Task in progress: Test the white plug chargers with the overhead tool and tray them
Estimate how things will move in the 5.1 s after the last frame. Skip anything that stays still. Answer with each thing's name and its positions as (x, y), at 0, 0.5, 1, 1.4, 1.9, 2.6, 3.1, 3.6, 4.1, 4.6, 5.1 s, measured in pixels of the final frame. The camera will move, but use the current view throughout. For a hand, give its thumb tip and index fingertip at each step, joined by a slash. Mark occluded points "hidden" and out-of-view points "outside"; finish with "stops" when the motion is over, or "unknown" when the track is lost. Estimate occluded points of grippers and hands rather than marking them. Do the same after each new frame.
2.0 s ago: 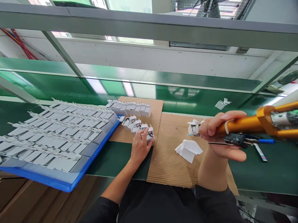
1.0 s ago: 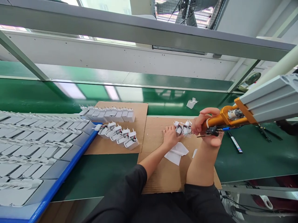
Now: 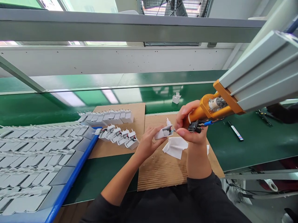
orange overhead dispensing tool: (208, 108) (207, 108) (207, 108) (210, 109) (211, 111) (210, 113) (212, 113) (212, 113) (211, 112) (210, 110) (206, 105)
white plug charger: (164, 132) (165, 132) (165, 132) (165, 134) (171, 135) (171, 135) (171, 135) (171, 134) (163, 130) (140, 124) (139, 125)
white plug charger: (176, 98) (176, 98) (176, 98) (176, 98) (176, 98) (176, 98) (176, 98) (176, 98) (176, 98) (176, 98) (115, 89)
left hand: (165, 137)/(165, 127) (166, 137)/(165, 128) (165, 137)/(165, 127) (167, 140)/(165, 131) (177, 141)/(172, 132) (176, 142)/(170, 130) (176, 142)/(170, 131) (176, 142)/(170, 130) (164, 136)/(161, 128) (136, 127)/(136, 120) (122, 104)/(122, 93)
right hand: (175, 131)/(185, 114) (175, 130)/(184, 114) (174, 131)/(184, 114) (177, 137)/(185, 115) (175, 139)/(185, 119) (178, 137)/(186, 117) (178, 138)/(186, 118) (177, 137)/(187, 117) (197, 154)/(188, 118) (200, 144)/(188, 114) (197, 112)/(186, 106)

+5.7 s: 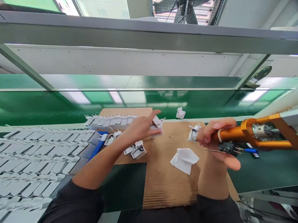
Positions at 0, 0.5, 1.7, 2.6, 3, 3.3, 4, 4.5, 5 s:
orange overhead dispensing tool: (248, 132) (261, 143) (262, 152) (260, 151) (267, 157) (277, 163) (281, 165) (285, 166) (288, 168)
white plug charger: (157, 124) (173, 179) (204, 183) (197, 177) (192, 175) (190, 170) (189, 172) (188, 169) (187, 168)
left hand: (161, 130)/(159, 113) (168, 165)/(168, 152) (176, 157)/(177, 146) (175, 157)/(176, 146) (176, 158)/(176, 147) (188, 162)/(182, 153) (195, 165)/(187, 154) stops
right hand: (241, 170)/(218, 128) (250, 199)/(220, 140) (210, 177)/(223, 152) (210, 176)/(224, 151) (214, 187)/(228, 155) (217, 191)/(230, 160) (217, 188)/(228, 158) (218, 188)/(229, 160) (219, 190)/(231, 161)

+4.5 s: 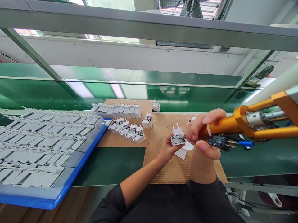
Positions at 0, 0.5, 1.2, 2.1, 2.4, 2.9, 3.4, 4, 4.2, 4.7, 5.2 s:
orange overhead dispensing tool: (242, 121) (242, 121) (240, 119) (233, 120) (236, 116) (237, 117) (238, 119) (237, 121) (235, 119) stops
white plug charger: (178, 138) (177, 138) (148, 138) stops
white plug charger: (156, 106) (156, 106) (156, 106) (158, 107) (167, 129) (162, 143) (164, 143) (170, 137) (172, 137) stops
left hand: (186, 145)/(182, 137) (186, 145)/(182, 137) (149, 143)/(147, 136) (162, 106)/(155, 96) (169, 129)/(168, 113) (163, 144)/(161, 131) (167, 152)/(165, 140) (171, 143)/(170, 132) stops
right hand: (197, 144)/(208, 125) (198, 145)/(208, 124) (218, 159)/(209, 122) (231, 162)/(207, 119) (222, 156)/(207, 117) (226, 155)/(207, 118) (224, 157)/(206, 119) (197, 148)/(208, 121) (195, 146)/(207, 121) (194, 141)/(206, 120) (195, 141)/(206, 120)

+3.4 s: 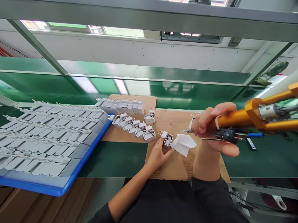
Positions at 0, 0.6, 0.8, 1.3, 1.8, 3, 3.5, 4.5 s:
orange overhead dispensing tool: (254, 116) (252, 118) (249, 117) (246, 118) (247, 117) (260, 123) (261, 123) (263, 124)
white plug charger: (167, 139) (176, 134) (178, 134) (179, 134) (177, 134) (183, 137) stops
left hand: (169, 148)/(167, 136) (174, 140)/(173, 129) (175, 139)/(175, 129) (174, 140)/(175, 129) (174, 140)/(175, 129) (189, 144)/(183, 137) (189, 145)/(185, 134) (187, 143)/(184, 132)
right hand: (235, 156)/(215, 116) (204, 146)/(218, 117) (201, 143)/(217, 117) (200, 139)/(215, 117) (201, 138)/(215, 117) (204, 146)/(218, 123) (205, 145)/(218, 124) (209, 151)/(219, 124)

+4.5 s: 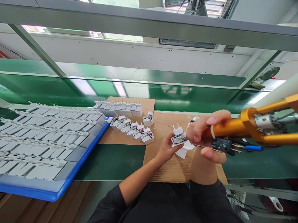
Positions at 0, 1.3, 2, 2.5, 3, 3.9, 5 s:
orange overhead dispensing tool: (250, 125) (218, 90) stops
white plug charger: (179, 138) (162, 148) (162, 148) (162, 147) (160, 149) stops
left hand: (184, 145)/(181, 134) (161, 153)/(161, 145) (160, 153)/(161, 145) (159, 153)/(161, 144) (156, 152)/(159, 145) (144, 122)/(149, 113) (142, 144)/(141, 138)
right hand: (202, 151)/(211, 126) (201, 122)/(223, 111) (162, 148)/(163, 139) (162, 147)/(162, 141) (162, 130)/(164, 120) (149, 120)/(148, 120) (144, 133)/(145, 127)

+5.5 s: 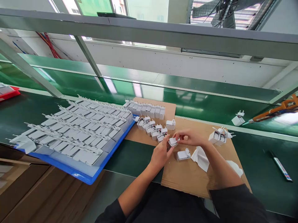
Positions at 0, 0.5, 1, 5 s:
white plug charger: (162, 136) (162, 136) (163, 139) (156, 134)
left hand: (172, 147)/(169, 136) (172, 147)/(171, 140) (165, 144)/(164, 142) (41, 153)/(30, 152)
right hand: (176, 142)/(176, 141) (176, 142)/(175, 144) (165, 129)/(165, 126) unknown

